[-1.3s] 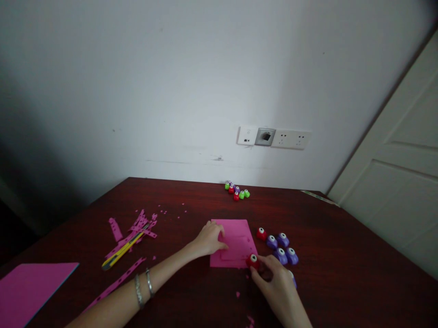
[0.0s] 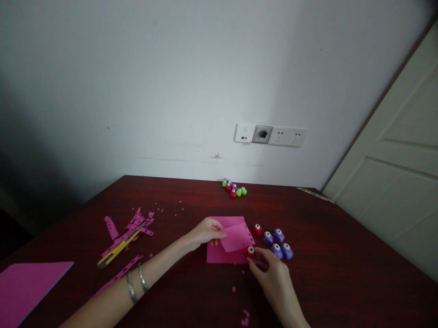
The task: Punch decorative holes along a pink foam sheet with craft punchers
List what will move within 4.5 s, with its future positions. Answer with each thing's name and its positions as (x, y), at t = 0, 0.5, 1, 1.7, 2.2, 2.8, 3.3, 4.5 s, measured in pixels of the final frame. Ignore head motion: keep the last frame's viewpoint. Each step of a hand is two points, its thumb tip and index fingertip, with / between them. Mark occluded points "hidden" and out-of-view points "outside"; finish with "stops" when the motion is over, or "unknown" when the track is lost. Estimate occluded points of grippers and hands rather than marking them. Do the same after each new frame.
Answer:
red craft puncher: (250, 252) (250, 252) (241, 250) stops
left hand: (229, 236)/(224, 236) (232, 240)/(226, 238) (230, 241)/(226, 239) (232, 265)/(233, 240) (231, 263)/(233, 241) (231, 238)/(234, 231) (244, 236)/(233, 242) (247, 249)/(237, 245)
right hand: (250, 258)/(249, 250) (250, 257)/(250, 252) (245, 254)/(242, 252) (246, 258)/(240, 250) (242, 257)/(239, 251) (246, 248)/(245, 243) (238, 242)/(240, 245) (238, 246)/(236, 243)

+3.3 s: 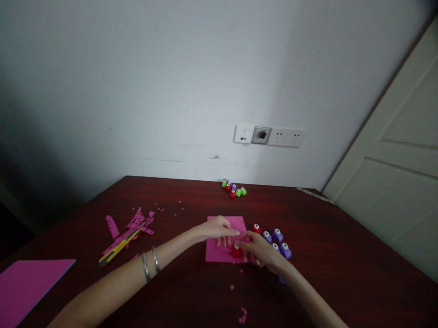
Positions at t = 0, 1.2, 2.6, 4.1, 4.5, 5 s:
red craft puncher: (237, 251) (237, 251) (237, 252) (260, 235) (255, 238) (254, 241)
left hand: (242, 234)/(231, 241) (244, 247)/(235, 244) (240, 240)/(229, 234) (229, 249)/(225, 238) (229, 250)/(225, 238) (227, 242)/(224, 229)
right hand: (236, 241)/(239, 244) (236, 245)/(235, 242) (235, 242)/(239, 241) (256, 233)/(262, 244) (251, 242)/(257, 250) (252, 249)/(255, 252)

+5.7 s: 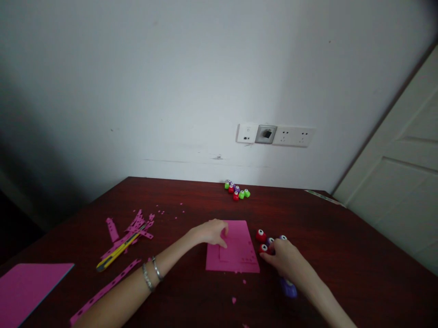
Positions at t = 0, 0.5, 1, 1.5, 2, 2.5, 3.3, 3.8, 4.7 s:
green craft puncher: (227, 185) (227, 185) (227, 185) (227, 185) (227, 185) (228, 184) (225, 192) (235, 226) (246, 249)
left hand: (227, 251)/(227, 237) (225, 250)/(225, 240) (224, 249)/(225, 240) (225, 203)/(226, 199) (231, 190)/(229, 187) (231, 186)/(229, 185) (226, 198)/(224, 191) (236, 234)/(236, 224) (246, 259)/(246, 251)
right hand: (264, 251)/(269, 260) (264, 250)/(271, 255) (264, 243)/(273, 257) (283, 227)/(289, 245) (281, 229)/(287, 246) (280, 230)/(285, 246) (274, 234)/(278, 247) (264, 236)/(267, 249) (245, 250)/(246, 257)

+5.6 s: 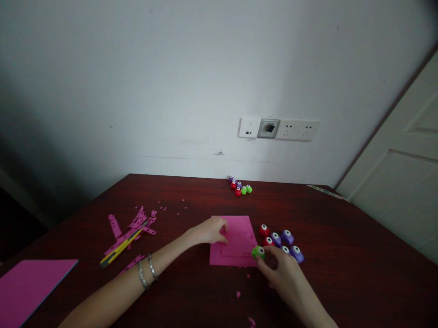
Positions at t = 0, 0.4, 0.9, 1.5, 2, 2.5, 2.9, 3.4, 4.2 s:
small pink foam sheet: (238, 245) (238, 243) (240, 233) (242, 235) (242, 236) (243, 235) (243, 236) (244, 236) (240, 246)
green craft puncher: (259, 252) (256, 251) (257, 249) (255, 250) (256, 251) (256, 251) (257, 250) (258, 250) (246, 256)
left hand: (228, 245)/(226, 234) (228, 241)/(228, 233) (230, 232)/(228, 231) (233, 235)/(231, 234) (233, 236)/(231, 235) (234, 236)/(232, 234) (234, 236)/(232, 235) (234, 238)/(233, 236) (231, 244)/(229, 243)
right hand: (259, 255)/(257, 256) (255, 253)/(253, 254) (255, 252)/(256, 258) (255, 253)/(256, 259) (255, 253)/(257, 260) (255, 252)/(258, 261) (255, 252)/(259, 261) (256, 252)/(260, 262) (247, 257)/(253, 269)

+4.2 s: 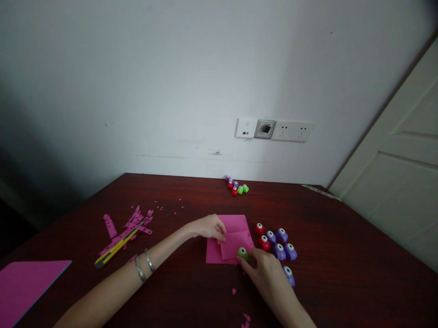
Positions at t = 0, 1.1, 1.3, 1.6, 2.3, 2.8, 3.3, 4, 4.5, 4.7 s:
left hand: (228, 243)/(225, 241) (230, 257)/(238, 237) (230, 260)/(238, 237) (236, 255)/(236, 232) (245, 254)/(234, 255) (245, 260)/(231, 260) (248, 259)/(231, 258) (245, 259)/(233, 260) (247, 240)/(237, 243) (234, 239)/(229, 234)
right hand: (243, 255)/(249, 267) (245, 263)/(240, 258) (245, 262)/(240, 256) (247, 256)/(245, 247) (240, 244)/(247, 256) (237, 245)/(252, 264) (236, 244)/(255, 265) (239, 247)/(254, 266) (243, 251)/(254, 261) (241, 257)/(250, 264)

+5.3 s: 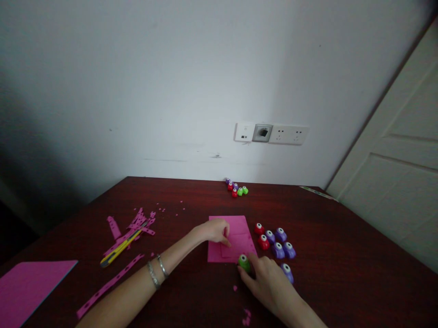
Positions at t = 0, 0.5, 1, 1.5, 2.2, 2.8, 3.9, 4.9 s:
green craft puncher: (243, 262) (265, 266) stops
red craft puncher: (234, 193) (234, 193) (234, 193) (235, 193) (235, 192) (234, 229) (241, 237) (251, 241)
left hand: (230, 249)/(227, 239) (231, 250)/(227, 239) (233, 224)/(224, 226) (234, 193)/(230, 193) (239, 199)/(236, 195) (239, 241)/(236, 230) (244, 247)/(241, 238) (231, 237)/(230, 226)
right hand: (243, 263)/(246, 267) (266, 268)/(270, 275) (266, 263)/(276, 283) (281, 246)/(286, 262) (279, 247)/(288, 264) (273, 247)/(281, 267) (243, 242)/(243, 241) (249, 240)/(251, 250)

